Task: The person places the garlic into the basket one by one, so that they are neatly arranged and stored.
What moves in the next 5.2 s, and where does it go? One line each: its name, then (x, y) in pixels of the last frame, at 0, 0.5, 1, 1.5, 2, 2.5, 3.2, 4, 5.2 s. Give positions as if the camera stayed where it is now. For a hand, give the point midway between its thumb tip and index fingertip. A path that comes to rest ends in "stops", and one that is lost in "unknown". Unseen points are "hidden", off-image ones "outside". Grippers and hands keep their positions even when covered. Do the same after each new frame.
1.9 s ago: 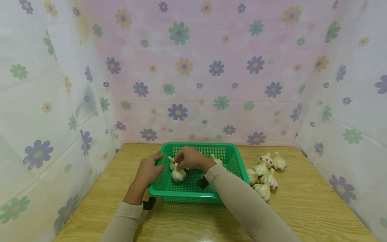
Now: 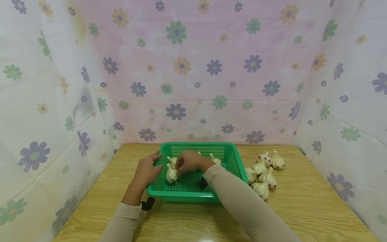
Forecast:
right hand: (179, 173) (178, 169) (186, 167) (199, 161) (217, 159) (236, 158) (262, 155) (277, 162) (274, 175)

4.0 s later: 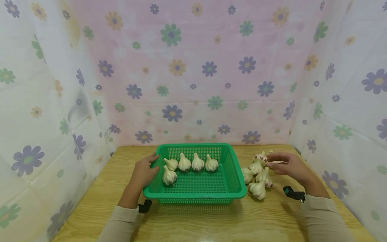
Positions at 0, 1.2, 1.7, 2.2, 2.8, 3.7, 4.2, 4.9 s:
white garlic bulb: (264, 179) (264, 178) (264, 178) (267, 175) (267, 172) (253, 159) (239, 153) (219, 155)
right hand: (273, 161) (271, 174) (270, 177) (273, 173) (273, 169) (258, 157) (245, 152) (228, 157)

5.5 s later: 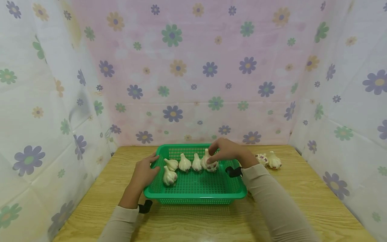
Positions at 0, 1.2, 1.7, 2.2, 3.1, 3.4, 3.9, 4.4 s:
white garlic bulb: (208, 161) (194, 172) (189, 175) (188, 175) (187, 175) stops
right hand: (212, 161) (196, 171) (190, 174) (190, 174) (188, 173) (188, 173) (188, 172) (189, 167)

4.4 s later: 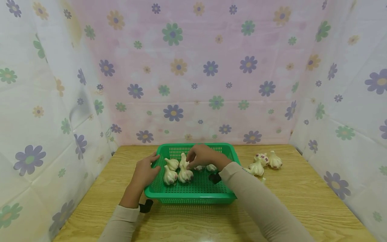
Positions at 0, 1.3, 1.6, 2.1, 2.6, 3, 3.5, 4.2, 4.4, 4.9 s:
right hand: (190, 166) (234, 163) (246, 163) (263, 170) (270, 178) (267, 183) (263, 185) (262, 185) (262, 184) (264, 181)

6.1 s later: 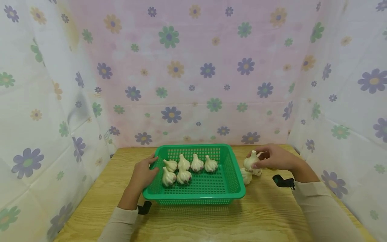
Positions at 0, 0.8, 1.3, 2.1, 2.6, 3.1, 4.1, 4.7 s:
white garlic bulb: (252, 163) (232, 156) (221, 156) (208, 160) (203, 165) (200, 170) (199, 175) (199, 175)
right hand: (254, 163) (237, 157) (232, 156) (217, 158) (210, 165) (208, 167) (205, 175) (203, 175)

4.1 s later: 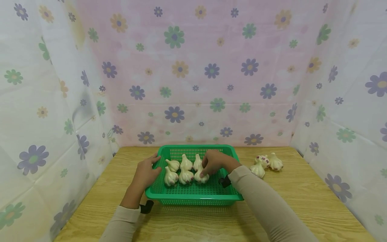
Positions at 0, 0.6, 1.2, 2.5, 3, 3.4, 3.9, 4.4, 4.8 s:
right hand: (207, 176) (206, 175) (206, 174) (207, 173) (211, 163) (221, 155) (243, 148) (262, 154) (267, 159)

